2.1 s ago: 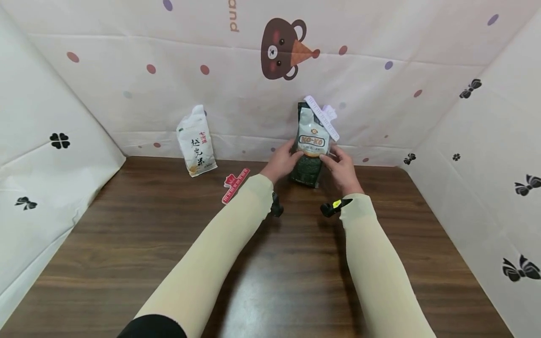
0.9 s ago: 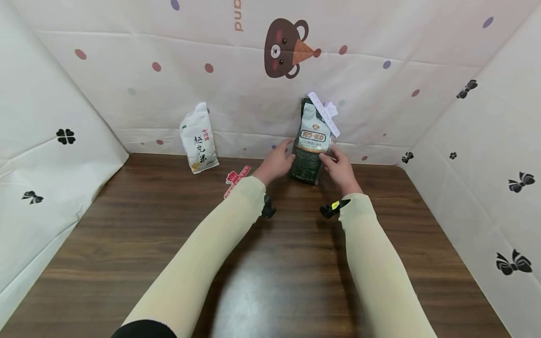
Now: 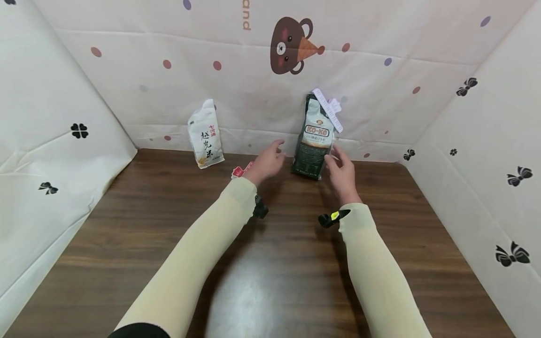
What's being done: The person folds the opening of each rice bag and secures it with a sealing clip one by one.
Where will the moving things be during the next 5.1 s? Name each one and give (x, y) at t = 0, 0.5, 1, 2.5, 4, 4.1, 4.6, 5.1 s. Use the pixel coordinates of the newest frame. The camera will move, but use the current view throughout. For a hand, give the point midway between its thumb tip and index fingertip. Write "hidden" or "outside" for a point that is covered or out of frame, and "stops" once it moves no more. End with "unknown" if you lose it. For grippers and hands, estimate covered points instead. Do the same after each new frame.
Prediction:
left hand: (287, 146) (281, 146) (271, 147) (239, 149) (207, 147) (205, 147) (199, 148) (194, 147)
right hand: (333, 149) (320, 151) (308, 150) (272, 148) (245, 145) (244, 145) (239, 144) (234, 143)

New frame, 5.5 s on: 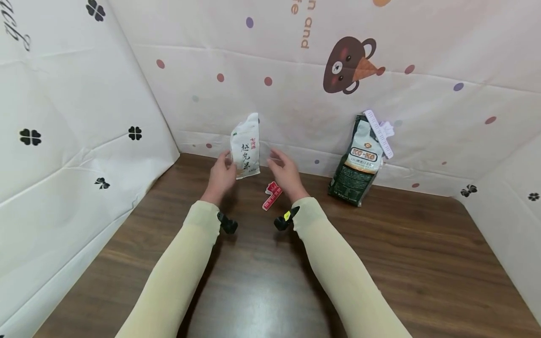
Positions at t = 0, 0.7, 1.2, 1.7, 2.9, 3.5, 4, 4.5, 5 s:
white rice bag: (246, 146) (246, 146) (248, 147) (252, 150) (258, 159) (295, 179) (313, 192) stops
left hand: (232, 156) (232, 144) (238, 136) (244, 140) (251, 141) (287, 157) (306, 170) (306, 174) (313, 173)
right hand: (270, 153) (264, 150) (266, 146) (266, 138) (271, 130) (311, 145) (330, 161) (331, 166) (331, 167)

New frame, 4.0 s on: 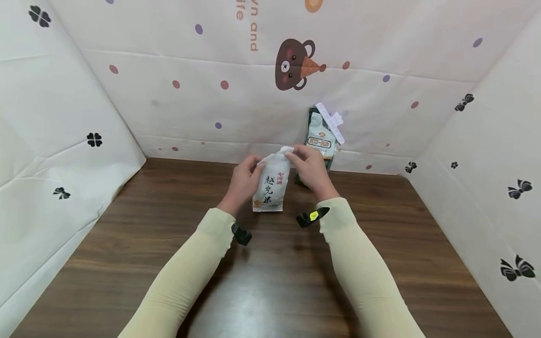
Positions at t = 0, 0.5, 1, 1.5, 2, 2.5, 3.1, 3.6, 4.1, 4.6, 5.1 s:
left hand: (266, 163) (267, 166) (273, 165) (273, 165) (268, 169) (266, 171) (267, 171) (265, 167) (250, 161) (245, 166) (244, 171)
right hand: (286, 152) (288, 156) (288, 158) (273, 161) (276, 162) stops

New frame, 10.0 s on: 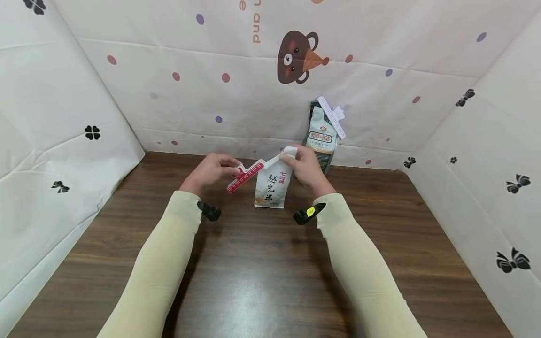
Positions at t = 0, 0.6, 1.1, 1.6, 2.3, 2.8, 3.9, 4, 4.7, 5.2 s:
red sealing clip: (245, 176) (252, 174) (258, 171) (259, 169) (264, 163) stops
left hand: (241, 170) (250, 168) (256, 163) (258, 161) (262, 157) (265, 156) (265, 162) (264, 165) (265, 178) (266, 178)
right hand: (281, 154) (282, 155) (282, 157) (283, 157) (287, 159) (288, 160) (287, 160) (287, 160) (284, 168) (284, 182)

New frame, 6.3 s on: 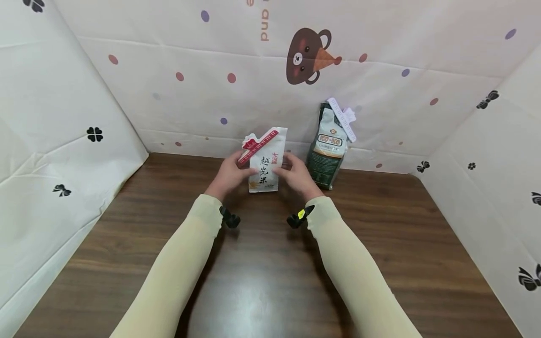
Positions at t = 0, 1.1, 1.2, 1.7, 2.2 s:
white rice bag: (265, 162) (255, 153) stops
red sealing clip: (256, 146) (247, 138) (245, 136) stops
left hand: (256, 161) (246, 152) (245, 151) (241, 150) (232, 153)
right hand: (275, 160) (264, 150) (265, 151) (267, 158) (276, 167)

